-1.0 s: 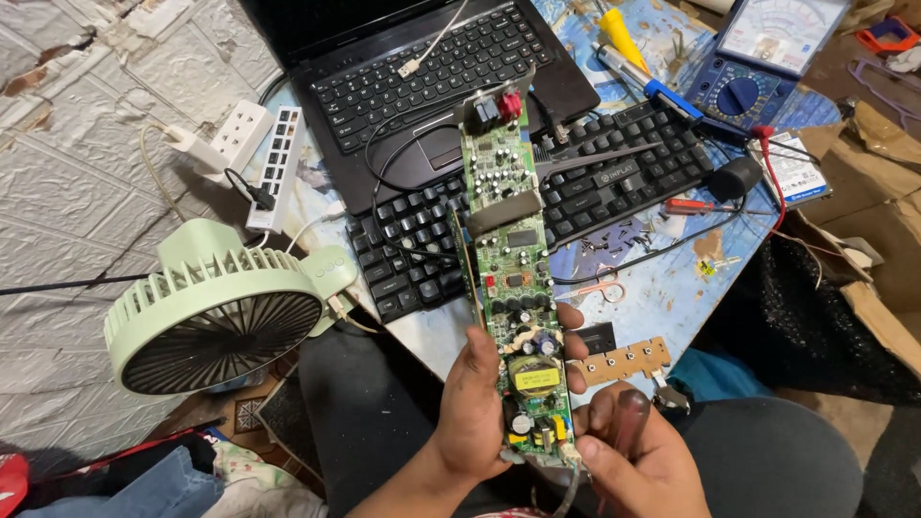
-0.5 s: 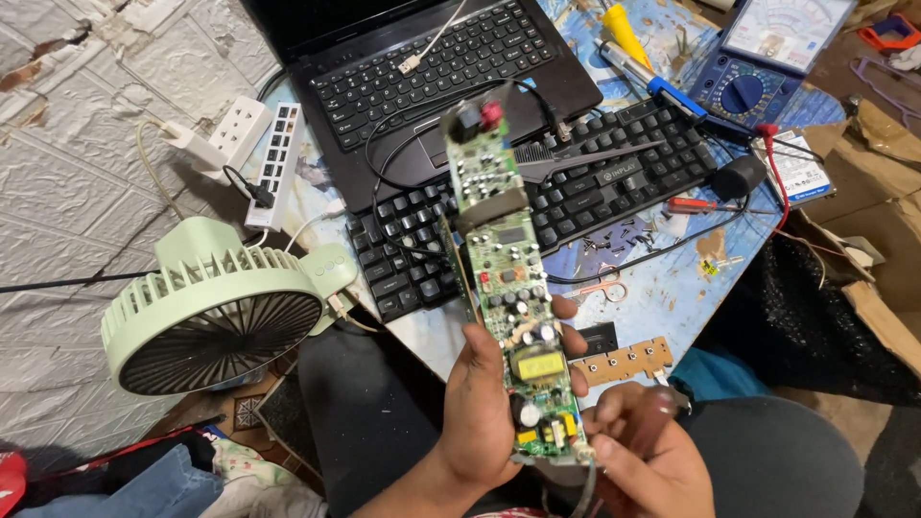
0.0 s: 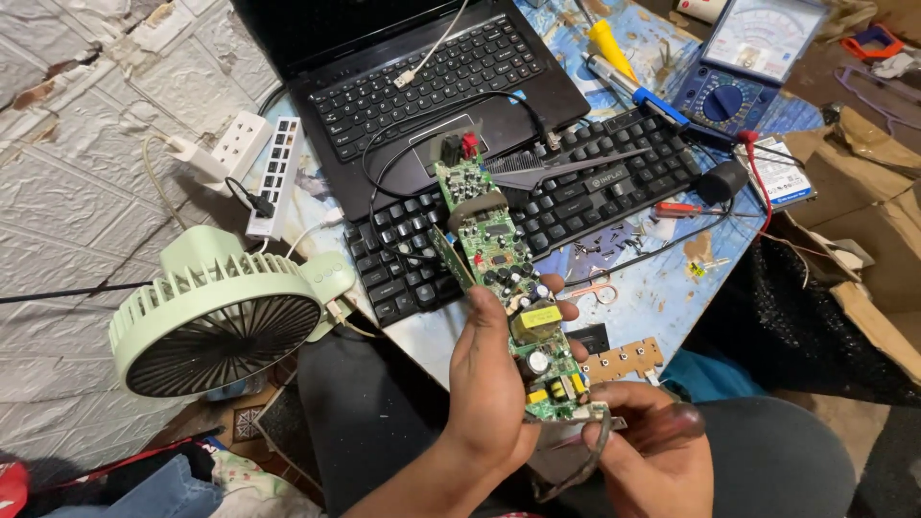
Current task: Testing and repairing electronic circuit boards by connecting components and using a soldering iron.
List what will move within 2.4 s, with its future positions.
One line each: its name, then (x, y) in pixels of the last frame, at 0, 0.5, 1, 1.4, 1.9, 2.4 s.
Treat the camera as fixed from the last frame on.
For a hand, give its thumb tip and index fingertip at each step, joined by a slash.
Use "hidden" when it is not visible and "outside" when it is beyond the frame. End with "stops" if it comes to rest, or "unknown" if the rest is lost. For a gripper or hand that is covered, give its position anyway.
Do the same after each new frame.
long green circuit board: (507, 273) (517, 255) (516, 256) (511, 257) (515, 259) (521, 258)
screwdriver with translucent red handle: (666, 427) (645, 467) (633, 472) (617, 482) (596, 495) (588, 494)
left hand: (474, 290)/(551, 280) (473, 305)/(575, 288) (483, 319)/(578, 294) (480, 318)/(563, 294) (484, 319)/(565, 290) (490, 311)/(565, 297)
right hand: (594, 423)/(600, 389) (594, 449)/(599, 409) (595, 444)/(592, 410) (592, 455)/(601, 430) (559, 454)/(565, 417) (575, 460)/(561, 406)

